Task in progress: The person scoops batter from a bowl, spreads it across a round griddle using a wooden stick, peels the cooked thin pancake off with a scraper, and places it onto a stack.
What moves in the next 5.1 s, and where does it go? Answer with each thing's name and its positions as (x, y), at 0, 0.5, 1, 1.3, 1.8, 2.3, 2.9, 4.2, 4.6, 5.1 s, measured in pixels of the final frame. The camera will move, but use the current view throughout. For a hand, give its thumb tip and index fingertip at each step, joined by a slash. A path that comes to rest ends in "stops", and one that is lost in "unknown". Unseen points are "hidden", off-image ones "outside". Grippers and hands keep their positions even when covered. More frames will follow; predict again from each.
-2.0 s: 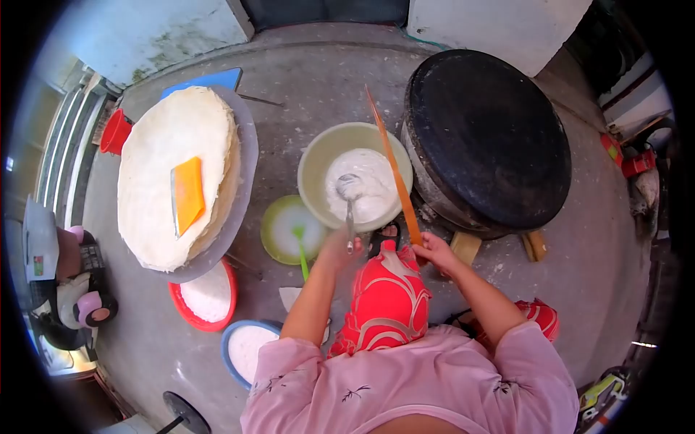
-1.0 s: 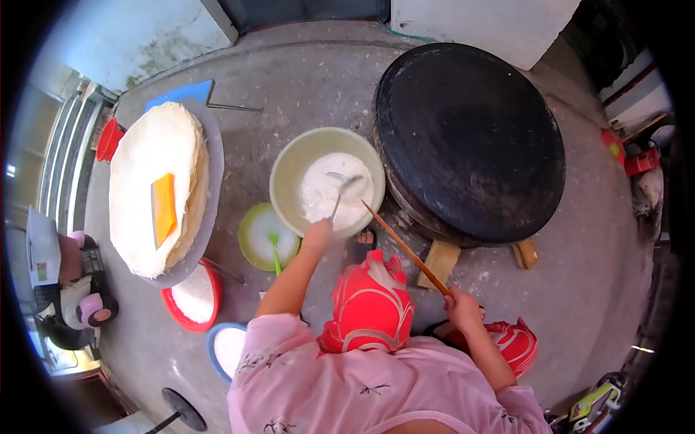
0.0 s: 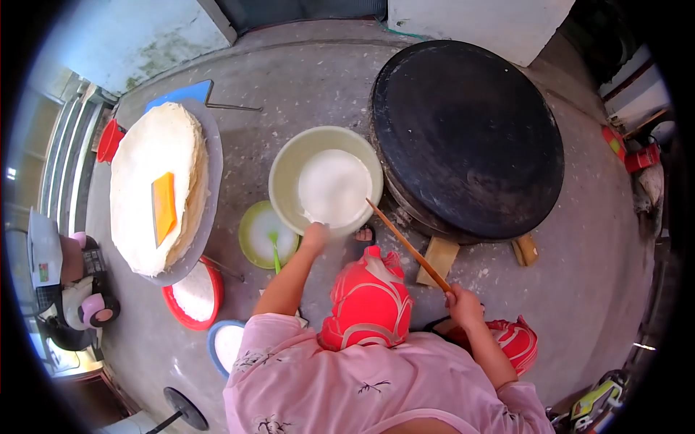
metal ladle: (311, 216) (321, 221) (285, 211) (276, 183) (296, 209) (329, 106) (397, 122) (424, 28) (429, 21) (323, 144)
long flat wooden spreading stick: (410, 247) (406, 227) (409, 215) (418, 209) (427, 206) (472, 162) (451, 138) (452, 104) (438, 116) (462, 94)
left hand: (325, 231)/(322, 236) (306, 242)/(319, 247) (266, 254)/(284, 257) (255, 249)/(277, 248) (280, 252)/(298, 252) (295, 168)/(329, 162) (399, 153)/(405, 149) (407, 50)/(433, 41) (409, 54)/(439, 40) (308, 191)/(327, 170)
right hand: (449, 295)/(451, 296) (450, 289)/(448, 291) (457, 287)/(456, 279) (458, 293)/(465, 287) (463, 294)/(471, 288) (503, 259)/(503, 247) (490, 200)/(489, 178) (483, 153)/(480, 132) (472, 162)/(468, 143) (489, 142)/(488, 125)

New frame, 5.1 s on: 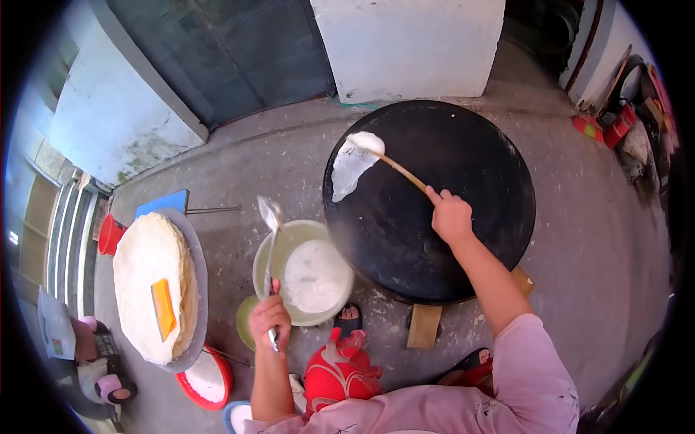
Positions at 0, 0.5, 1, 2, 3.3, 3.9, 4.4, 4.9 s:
metal ladle: (270, 258) (297, 294) (299, 294) (301, 298) hidden (277, 299) (289, 304) (283, 309)
long flat wooden spreading stick: (399, 169) (367, 190) (421, 154) (442, 142) (452, 153) (514, 165) (491, 175) (507, 183)
left hand: (266, 299)/(277, 280) (292, 315)/(299, 305) stops
right hand: (436, 208)/(432, 192) (406, 223)/(398, 201) (447, 194)/(444, 174) (458, 185)/(459, 163) (460, 196)/(467, 174) (521, 201)/(522, 186) (508, 200)/(499, 191) (511, 218)/(510, 207)

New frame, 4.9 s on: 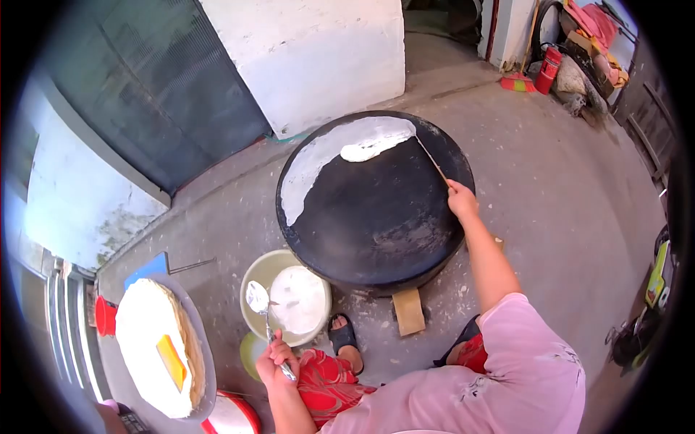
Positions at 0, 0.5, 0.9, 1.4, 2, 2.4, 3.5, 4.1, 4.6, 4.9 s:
metal ladle: (267, 322) (267, 325) (268, 328) (265, 329) (264, 336) (261, 340) (251, 346) (257, 345) (262, 347) (265, 347)
long flat wooden spreading stick: (432, 161) (367, 188) (353, 197) (350, 215) (371, 221) (355, 276) (322, 300) (333, 296) (372, 301) (385, 290)
left hand: (272, 342)/(276, 332) (270, 342)/(277, 332) (271, 343)/(279, 334) (269, 344)/(277, 335) (270, 349)/(276, 341) (266, 353)/(272, 346) (256, 359)/(264, 352) (261, 357)/(269, 351) (265, 357)/(273, 350) (266, 357)/(276, 351)
right hand: (446, 188)/(443, 180) (398, 204)/(394, 197) (387, 213)/(383, 207) (383, 231)/(377, 224) (405, 252)/(400, 243) (413, 316)/(410, 303) (325, 326)/(329, 298) (337, 319)/(340, 291) (372, 326)/(375, 298) (398, 327)/(396, 297)

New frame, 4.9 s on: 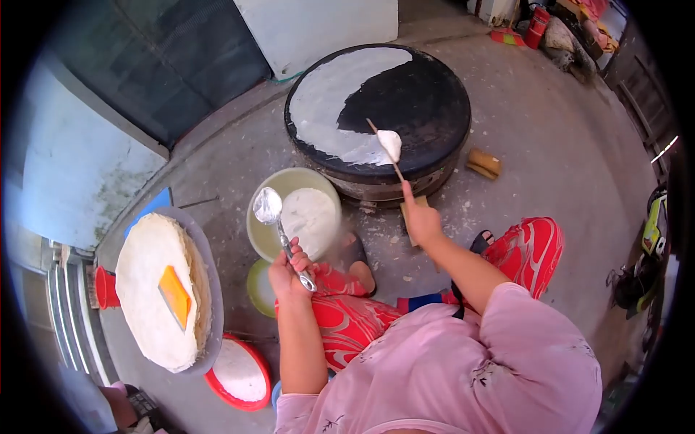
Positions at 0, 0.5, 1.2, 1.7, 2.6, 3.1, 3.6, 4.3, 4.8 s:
metal ladle: (282, 237) (288, 231) (302, 221) (310, 206) (313, 189) (314, 183) (316, 178) (308, 190) (305, 200)
long flat wooden spreading stick: (399, 175) (425, 180) (460, 141) (467, 109) (446, 73) (440, 73) (446, 67) (413, 82) (412, 81)
left hand: (283, 249)/(294, 239) (288, 243)/(299, 233) (305, 232)/(312, 222) (311, 219)/(319, 208) (312, 203)/(322, 192) (312, 200)/(323, 187) (314, 196)/(325, 184) (309, 210)/(319, 198) (305, 216)/(316, 205)
right hand: (414, 215)/(411, 180) (429, 194)/(428, 177) (479, 169)/(472, 152) (495, 140)/(486, 121) (468, 91)/(458, 79) (470, 89)/(458, 78) (464, 78)/(456, 70) (441, 93)/(435, 91) (426, 95)/(423, 92)

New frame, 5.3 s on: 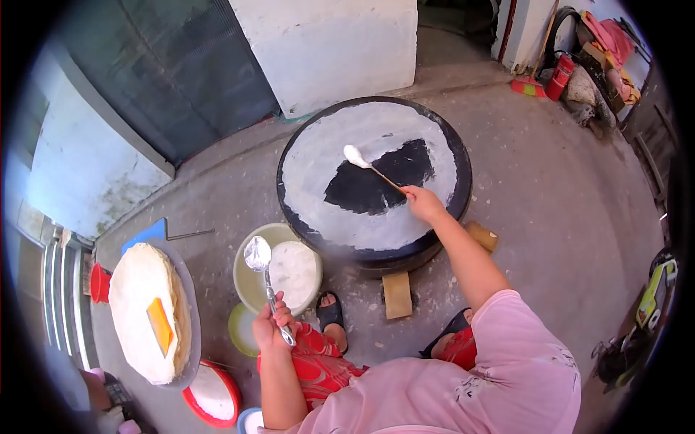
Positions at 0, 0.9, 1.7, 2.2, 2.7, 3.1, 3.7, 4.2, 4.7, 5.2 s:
metal ladle: (269, 286) (265, 292) (267, 293) (271, 292) (277, 290) (277, 291) (273, 296) stops
long flat wooden spreading stick: (382, 177) (358, 226) (387, 204) (418, 195) (446, 172) (428, 188) (425, 203) (384, 223) (394, 231) (382, 248)
left hand: (268, 301)/(279, 293) (265, 305)/(276, 298) (267, 306)/(278, 298) (272, 306)/(282, 298) (275, 304)/(285, 296) (277, 304)/(286, 296) (271, 308)/(283, 301) stops
right hand: (410, 193)/(406, 189) (384, 246)/(372, 233) (410, 237)/(406, 222) (437, 229)/(430, 212) (465, 195)/(460, 188) (448, 211)/(444, 205) (442, 226)/(439, 218) (419, 244)/(412, 231) (414, 277)/(413, 254) (415, 280)/(410, 261)

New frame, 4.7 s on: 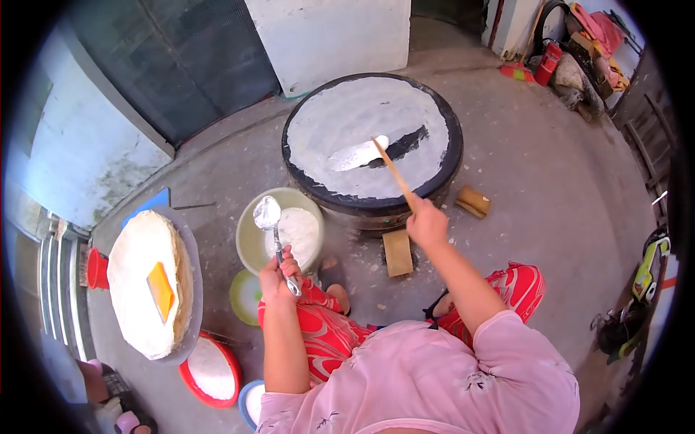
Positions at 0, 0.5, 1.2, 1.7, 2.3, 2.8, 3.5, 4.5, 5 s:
metal ladle: (277, 243) (279, 238) (288, 234) (294, 233) (309, 227) (344, 222) (350, 199) (278, 273) (279, 262)
long flat wooden spreading stick: (395, 174) (385, 190) (445, 165) (460, 173) (416, 188) (399, 198) (387, 171) (421, 186) (416, 164)
left hand: (277, 254)/(288, 246) (279, 251)/(291, 244) (287, 247)/(298, 240) (290, 245)/(301, 238) (300, 247)/(316, 241) (340, 242)/(350, 244) (337, 213)/(360, 206) (274, 272)/(283, 272) (259, 196)/(262, 188)
right hand: (416, 217)/(413, 195) (417, 221)/(411, 202) (459, 204)/(460, 189) (476, 189)/(470, 184) (442, 213)/(439, 205) (425, 221)/(421, 214) (426, 214)/(421, 201) (425, 229)/(437, 197) (426, 199)/(430, 180)

